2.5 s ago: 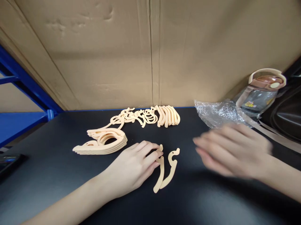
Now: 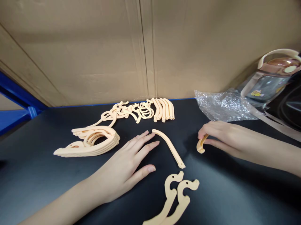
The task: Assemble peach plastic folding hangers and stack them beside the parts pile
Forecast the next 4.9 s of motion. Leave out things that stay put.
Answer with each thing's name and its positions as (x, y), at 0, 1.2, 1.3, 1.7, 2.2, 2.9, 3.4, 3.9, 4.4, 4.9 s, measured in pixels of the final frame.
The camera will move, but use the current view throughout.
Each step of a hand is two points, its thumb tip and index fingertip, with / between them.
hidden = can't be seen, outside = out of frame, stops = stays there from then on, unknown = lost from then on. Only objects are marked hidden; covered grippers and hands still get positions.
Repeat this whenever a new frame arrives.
curved peach hanger arm: (201, 144) (175, 141) (176, 141) (170, 144) (168, 144) (165, 144) stops
peach plastic hanger hook: hidden hidden hidden hidden hidden hidden hidden (146, 121) (164, 159) (178, 176)
left hand: (150, 167)/(159, 144) (149, 161)/(159, 154) (149, 161)/(158, 156) (149, 161)/(154, 156) (148, 157)/(157, 150) (143, 127)/(141, 124) (148, 115)/(143, 119) (140, 125)/(140, 128) (152, 169)/(152, 175) (162, 187)/(162, 190)
right hand: (205, 142)/(203, 143) (187, 157)/(177, 132) (188, 152)/(180, 132) (187, 154)/(177, 144) (185, 155)/(177, 146) (190, 148)/(181, 137) (191, 145)/(182, 140) (191, 145)/(183, 142) (203, 146)/(203, 154) (197, 171)/(179, 165)

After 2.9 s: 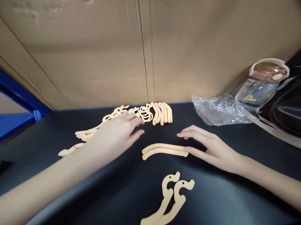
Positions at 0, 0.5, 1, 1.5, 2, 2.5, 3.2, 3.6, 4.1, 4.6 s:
flat peach hanger extension with notched tip: (167, 198) (167, 198) (167, 198) (167, 198) (167, 198) (169, 181) (170, 179) (167, 183) stops
flat peach hanger extension with notched tip: (179, 202) (179, 202) (179, 202) (179, 202) (179, 202) (179, 202) (173, 185) stops
curved peach hanger arm: (164, 151) (164, 151) (164, 151) (164, 151) (164, 151) (164, 151) (164, 151) (164, 151) (164, 151) (172, 151)
peach plastic hanger hook: hidden hidden (146, 124) (162, 159) (175, 175) (185, 148) (194, 129) (196, 125) stops
left hand: (143, 130)/(141, 127) (148, 118)/(143, 122) (140, 127)/(140, 130) (150, 168)/(150, 174) (160, 185)/(159, 189) (176, 221)/(170, 196) (161, 194)/(169, 194) (150, 159)/(145, 158) (147, 155)/(141, 155) (147, 149)/(144, 151)
right hand: (186, 149)/(178, 139) (187, 146)/(179, 142) (187, 147)/(180, 144) (197, 147)/(198, 155) (191, 171)/(175, 165) (191, 146)/(189, 147) (191, 140)/(192, 142) stops

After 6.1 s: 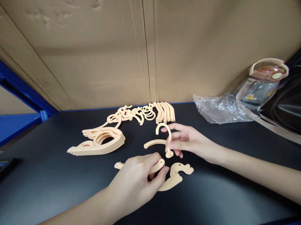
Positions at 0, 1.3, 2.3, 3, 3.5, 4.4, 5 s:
curved peach hanger arm: (148, 168) (144, 157) (143, 159) (141, 160) (143, 155) (146, 156) (145, 155)
peach plastic hanger hook: (168, 131) (171, 130) (173, 132) (173, 130) (175, 130) (172, 133) (172, 132)
left hand: (164, 167)/(153, 179) (167, 164)/(164, 163) (167, 163)/(161, 166) (166, 162)/(157, 165) (163, 157)/(157, 160) (163, 162)/(155, 170) (162, 159)/(154, 168)
right hand: (168, 147)/(161, 133) (169, 150)/(169, 139) (168, 147)/(170, 136) (168, 146)/(167, 130) (170, 142)/(167, 125) (169, 146)/(163, 128) (169, 145)/(163, 129)

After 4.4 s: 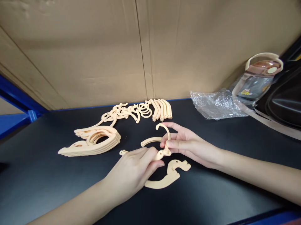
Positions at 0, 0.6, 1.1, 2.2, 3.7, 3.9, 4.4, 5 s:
curved peach hanger arm: (142, 154) (141, 153) (140, 154) (137, 156) (139, 156) (138, 150) (128, 160) (129, 169)
curved peach hanger arm: (157, 139) (157, 139) (157, 139) (157, 139) (166, 137) (163, 137) (162, 138) (163, 145)
peach plastic hanger hook: (168, 131) (168, 129) (169, 130) (171, 130) (154, 125) (146, 122) (139, 118) (150, 127)
left hand: (159, 160)/(151, 169) (158, 157)/(151, 167) (161, 158)/(152, 166) (159, 157)/(150, 164) (153, 152)/(144, 163) (152, 145)/(150, 137) (143, 130)/(148, 132) (148, 139)/(156, 141)
right hand: (166, 144)/(159, 125) (165, 143)/(159, 127) (164, 143)/(160, 131) (164, 145)/(160, 128) (170, 136)/(164, 131) (167, 141)/(163, 135) (171, 135)/(170, 140) (165, 148)/(170, 144)

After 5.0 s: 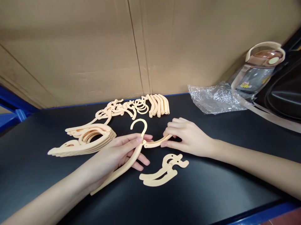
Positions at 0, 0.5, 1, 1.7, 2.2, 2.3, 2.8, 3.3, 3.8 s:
flat peach hanger extension with notched tip: (164, 170) (164, 170) (164, 170) (164, 170) (164, 170) (164, 170) (164, 170) (164, 170) (165, 163)
curved peach hanger arm: (123, 169) (122, 168) (121, 168) (126, 167) (130, 162) (130, 162) (140, 159) (183, 175) (180, 166)
curved peach hanger arm: (160, 142) (160, 140) (160, 139) (160, 143) (160, 142) (161, 141) (162, 123) (157, 121) (158, 124)
peach plastic hanger hook: (145, 124) (143, 123) (146, 125) (146, 124) (147, 121) (147, 122) (151, 122) (155, 130) (156, 129)
left hand: (143, 136)/(152, 139) (145, 137)/(150, 139) (145, 140)/(152, 137) (149, 142)/(152, 143) (148, 138)/(153, 140) (149, 140)/(153, 147) (152, 146)/(153, 163) (158, 168)/(163, 152) (178, 221)/(176, 170)
right hand: (162, 145)/(167, 140) (162, 142)/(168, 137) (161, 142)/(166, 137) (162, 147)/(168, 140) (161, 147)/(170, 142) (161, 146)/(169, 140) (163, 143)/(154, 134) (164, 133)/(166, 132) (168, 129)/(164, 130)

